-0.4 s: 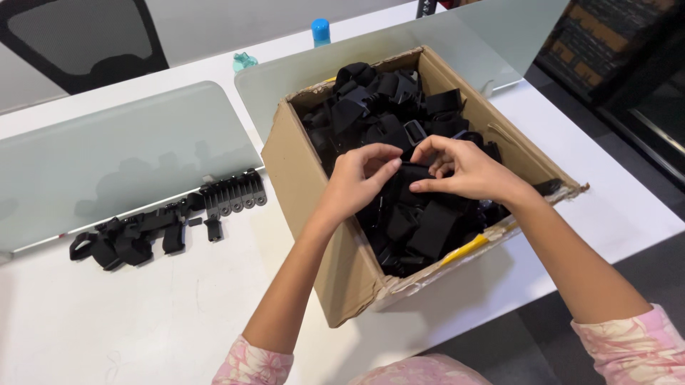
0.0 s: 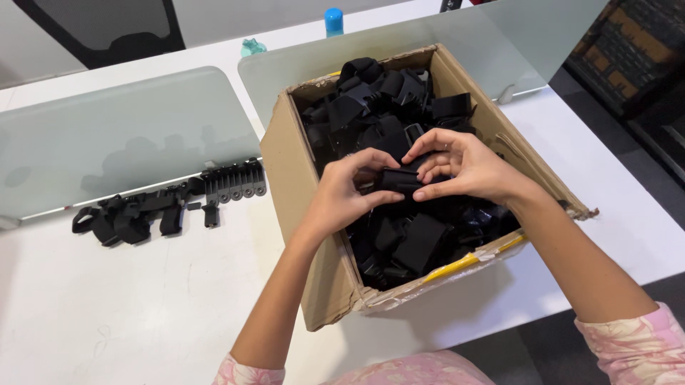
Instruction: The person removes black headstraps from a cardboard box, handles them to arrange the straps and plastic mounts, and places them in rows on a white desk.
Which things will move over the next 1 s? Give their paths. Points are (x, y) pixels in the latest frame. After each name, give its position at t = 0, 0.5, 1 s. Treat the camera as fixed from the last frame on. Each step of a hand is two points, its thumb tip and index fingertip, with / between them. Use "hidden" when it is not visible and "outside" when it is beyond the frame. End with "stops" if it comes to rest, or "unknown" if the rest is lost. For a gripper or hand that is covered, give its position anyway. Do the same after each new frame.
black headstrap with plastic mount: (400, 181) (390, 177) (385, 157)
left hand: (399, 197)/(394, 165) (377, 195)/(374, 172) (388, 182)/(375, 124)
right hand: (419, 196)/(411, 160) (421, 201)/(397, 164) (410, 166)/(391, 153)

